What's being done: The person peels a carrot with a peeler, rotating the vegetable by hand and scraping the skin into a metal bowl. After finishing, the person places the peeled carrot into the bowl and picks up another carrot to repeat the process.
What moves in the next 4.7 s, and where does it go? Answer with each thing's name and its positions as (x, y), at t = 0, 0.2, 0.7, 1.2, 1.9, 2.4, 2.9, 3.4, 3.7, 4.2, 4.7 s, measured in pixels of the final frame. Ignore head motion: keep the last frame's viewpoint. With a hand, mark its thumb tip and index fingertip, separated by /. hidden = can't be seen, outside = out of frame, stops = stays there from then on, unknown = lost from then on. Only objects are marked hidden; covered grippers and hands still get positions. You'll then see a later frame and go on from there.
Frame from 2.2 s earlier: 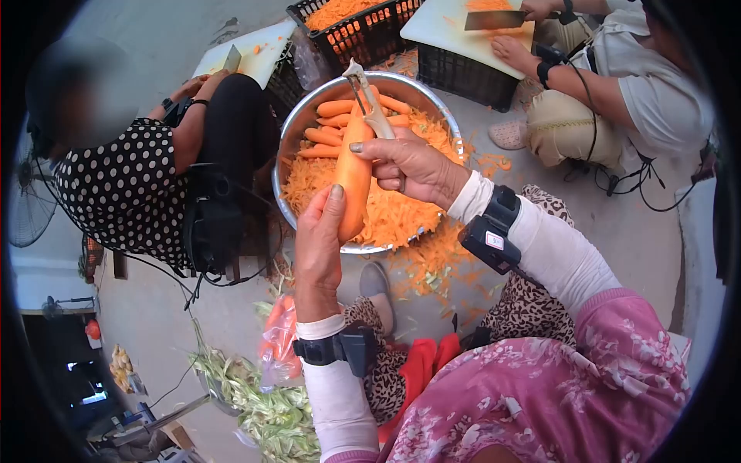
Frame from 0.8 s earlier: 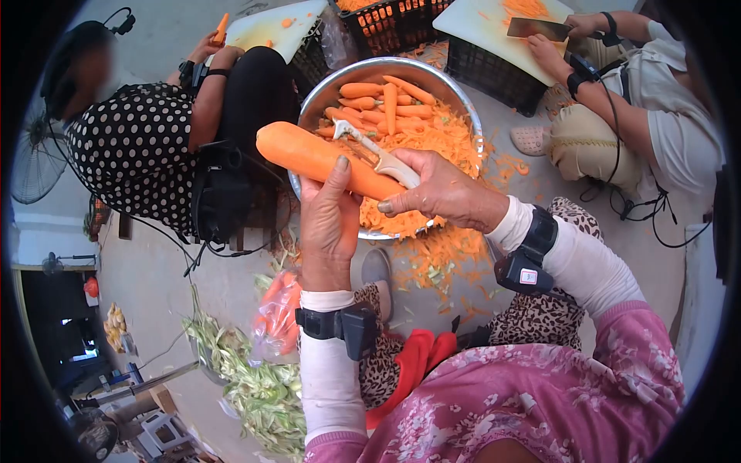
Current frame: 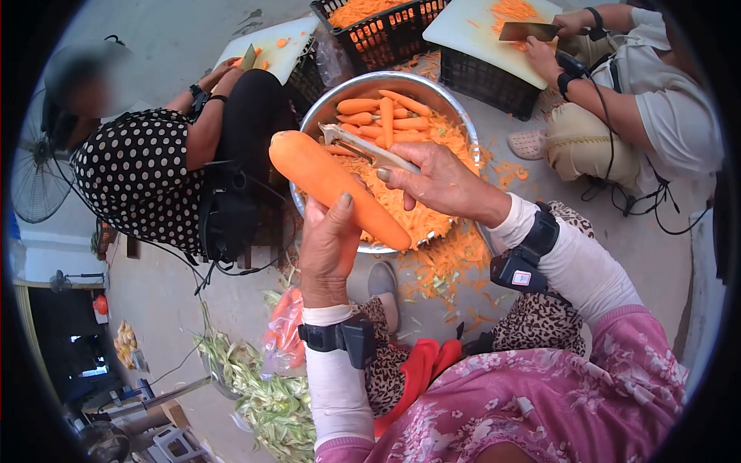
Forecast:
large orange carrot: (338, 189) (336, 198) (334, 204) (336, 218) (342, 231) (334, 226) (347, 234) (336, 233) (328, 225) (345, 217) (341, 222)
cream-handled vegetable peeler: (368, 147) (370, 141) (364, 149) (351, 184) (351, 161) (347, 206) (360, 139) (347, 168) (350, 248) (373, 122) (348, 192)
left hand: (345, 197)/(336, 163) (321, 190)/(345, 166) (288, 187)/(339, 164) (293, 192)/(337, 181) (308, 198)/(352, 195) (290, 202)/(333, 190) (309, 207)/(353, 202) (296, 204)/(342, 195) (289, 197)/(338, 200) (308, 193)/(349, 182) (303, 196)/(342, 182)
right hand: (382, 176)/(381, 177) (387, 169)/(386, 162) (385, 178)/(382, 164) (376, 204)/(375, 194) (382, 179)/(383, 168) (374, 209)/(386, 197) (379, 151)/(390, 142) (377, 181)/(385, 173) (381, 247)/(386, 235) (397, 136)/(390, 123) (380, 198)/(395, 189)

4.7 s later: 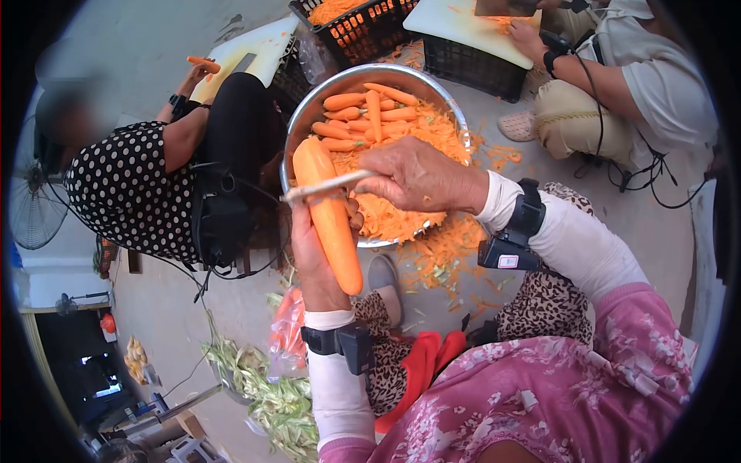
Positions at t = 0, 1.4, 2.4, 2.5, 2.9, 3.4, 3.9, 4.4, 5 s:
large orange carrot: (329, 215) (341, 205) (357, 206) (349, 203) (332, 206) (342, 209) (340, 199) (332, 199) (357, 212)
cream-handled vegetable peeler: (331, 184) (356, 115) (386, 119) (380, 111) (343, 219) (367, 116) (347, 156) (353, 169) (380, 120)
left hand: (288, 192)/(326, 176) (303, 181)/(345, 169) (323, 180)/(370, 175) (313, 177)/(360, 169) (294, 184)/(337, 175) (302, 186)/(346, 172) (303, 178)/(338, 171) (293, 183)/(329, 165) (322, 185)/(358, 177)
right hand: (364, 188)/(379, 177) (386, 127)/(389, 121) (402, 126)/(414, 127) (401, 125)/(408, 121) (385, 216)/(386, 205) (395, 129)/(407, 128) (386, 162)/(395, 152) (391, 174)/(404, 165) (397, 126)/(406, 119)

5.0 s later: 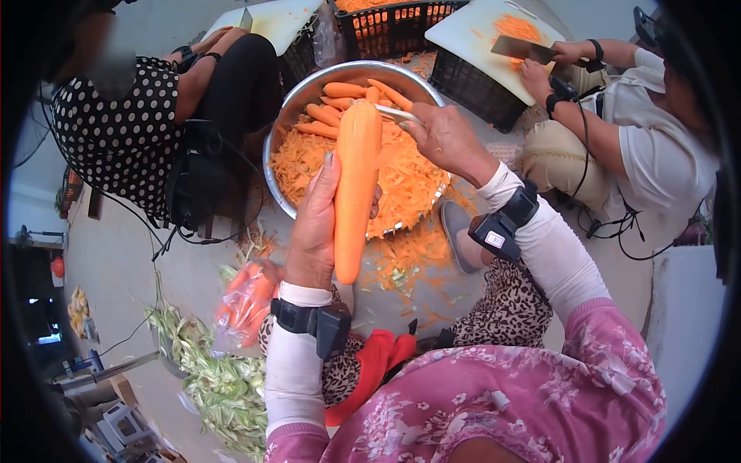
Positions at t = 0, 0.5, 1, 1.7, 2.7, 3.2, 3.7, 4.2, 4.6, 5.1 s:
large orange carrot: (354, 190) (341, 188) (339, 189) (341, 188) (327, 192) (343, 190) (340, 190) (329, 192) (337, 201) (342, 192)
cream-handled vegetable peeler: (391, 112) (353, 136) (355, 157) (391, 95) (343, 219) (391, 96) (353, 145) (363, 144) (367, 119) (380, 134)
left hand: (328, 155)/(363, 158) (309, 155)/(339, 157) (300, 155)/(343, 156) (307, 153)/(350, 157) (292, 156)/(339, 155) (311, 158)/(357, 162) (309, 160)/(349, 160) (289, 159)/(337, 156) (307, 161)/(350, 163) (312, 160)/(359, 163)
right hand: (406, 122)/(416, 118) (381, 157)/(396, 151) (391, 174)/(390, 163) (412, 118)/(418, 111) (383, 220)/(382, 205) (409, 117)/(419, 114) (385, 162)/(399, 154) (394, 163)/(397, 157) (392, 143)/(404, 137) (404, 149)/(413, 147)

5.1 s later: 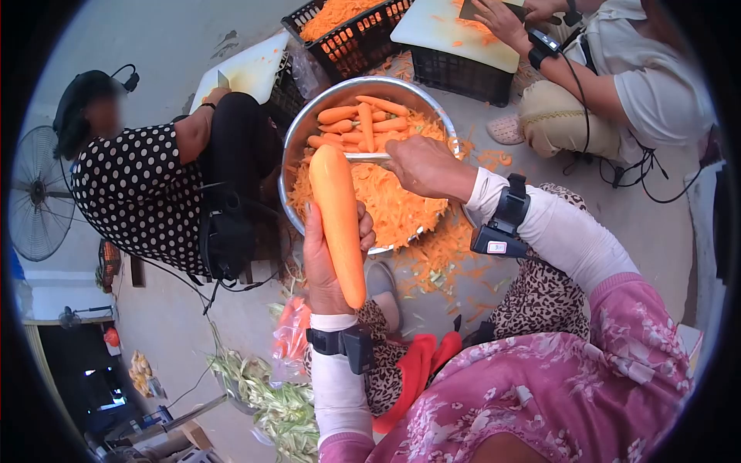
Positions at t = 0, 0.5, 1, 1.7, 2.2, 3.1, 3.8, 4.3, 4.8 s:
cream-handled vegetable peeler: (365, 157) (343, 188) (334, 150) (347, 155) (351, 149) (347, 159) (341, 234) (364, 148) (348, 190)
left hand: (304, 205)/(346, 195) (286, 203)/(327, 191) (302, 204)/(339, 196) (314, 201)/(345, 190) (315, 201)/(346, 188) (291, 206)/(331, 198) (292, 208)/(332, 197) (298, 211)/(342, 207) (307, 201)/(343, 192)
right hand: (391, 164)/(400, 159) (375, 197)/(385, 186) (367, 160)/(375, 151) (359, 191)/(368, 182) (370, 186)/(368, 179) (373, 178)/(380, 164) (371, 233)/(381, 219) (384, 156)/(399, 154) (369, 212)/(383, 198)

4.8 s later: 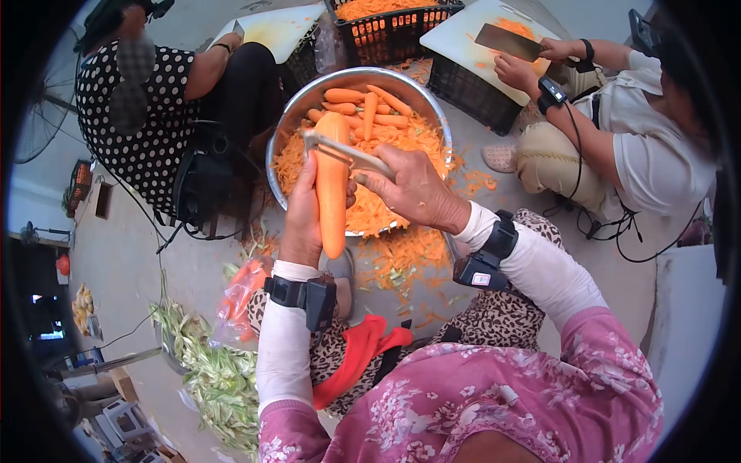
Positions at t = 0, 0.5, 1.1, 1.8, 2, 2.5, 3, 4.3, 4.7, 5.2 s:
large orange carrot: (332, 185) (341, 181) (323, 180) (323, 182) (329, 177) (334, 185) (329, 180) (316, 194) (321, 192) (321, 190)
cream-handled vegetable peeler: (350, 153) (351, 131) (366, 124) (351, 120) (358, 121) (359, 135) (338, 189) (328, 175) (329, 163) (364, 114)
left hand: (304, 155)/(341, 157) (321, 152)/(341, 145) (295, 155)/(330, 145) (300, 155)/(335, 146) (303, 150)/(339, 144) (307, 155)/(343, 153) (299, 152)/(336, 152) (285, 162)/(324, 165) (292, 161)/(331, 160) (294, 158)/(335, 161)
right hand: (363, 178)/(380, 170) (358, 167)/(358, 164) (373, 154)/(379, 145) (353, 149)/(346, 155) (357, 146)/(351, 153) (368, 159)/(368, 154) (364, 199)/(360, 188) (360, 186)/(369, 184) (358, 174)/(372, 168) (381, 131)/(396, 136)

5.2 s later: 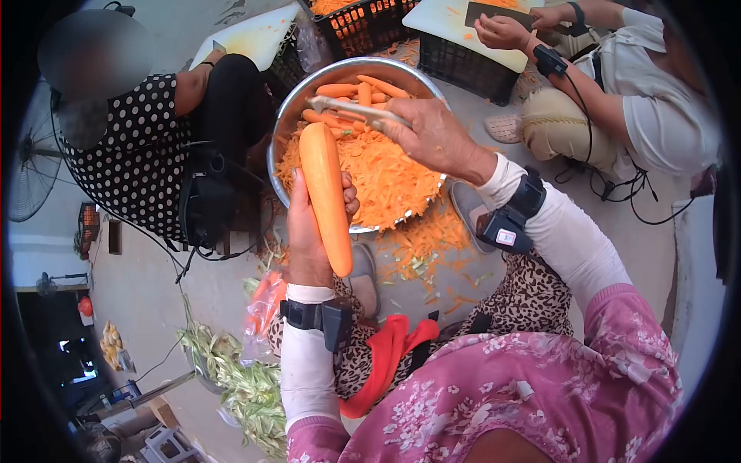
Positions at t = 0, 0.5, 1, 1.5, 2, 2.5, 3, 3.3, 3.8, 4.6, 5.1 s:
large orange carrot: (326, 197) (324, 194) (330, 191) (333, 189) (329, 182) (341, 192) (335, 194) (343, 195) (334, 189) (355, 194) (345, 189)
cream-handled vegetable peeler: (358, 110) (330, 172) (364, 96) (342, 143) (351, 139) (374, 108) (341, 174) (376, 113) (341, 195) (376, 118) (366, 105)
left hand: (292, 169)/(336, 164) (287, 163)/(331, 157) (295, 161)/(339, 158) (301, 160)/(342, 159) (290, 156)/(338, 150) (311, 161)/(353, 160) (301, 165)/(337, 159) (314, 166)/(353, 162) (304, 163)/(343, 158) (326, 166)/(361, 166) (315, 162)/(353, 157)
right hand: (379, 126)/(396, 127) (363, 181)/(366, 170) (386, 110)/(397, 117) (374, 159)/(387, 155) (383, 148)/(388, 146) (394, 119)/(401, 115) (373, 185)/(387, 177) (396, 121)/(412, 124) (377, 197)/(388, 190) (398, 139)/(397, 136) (392, 127)/(389, 116)

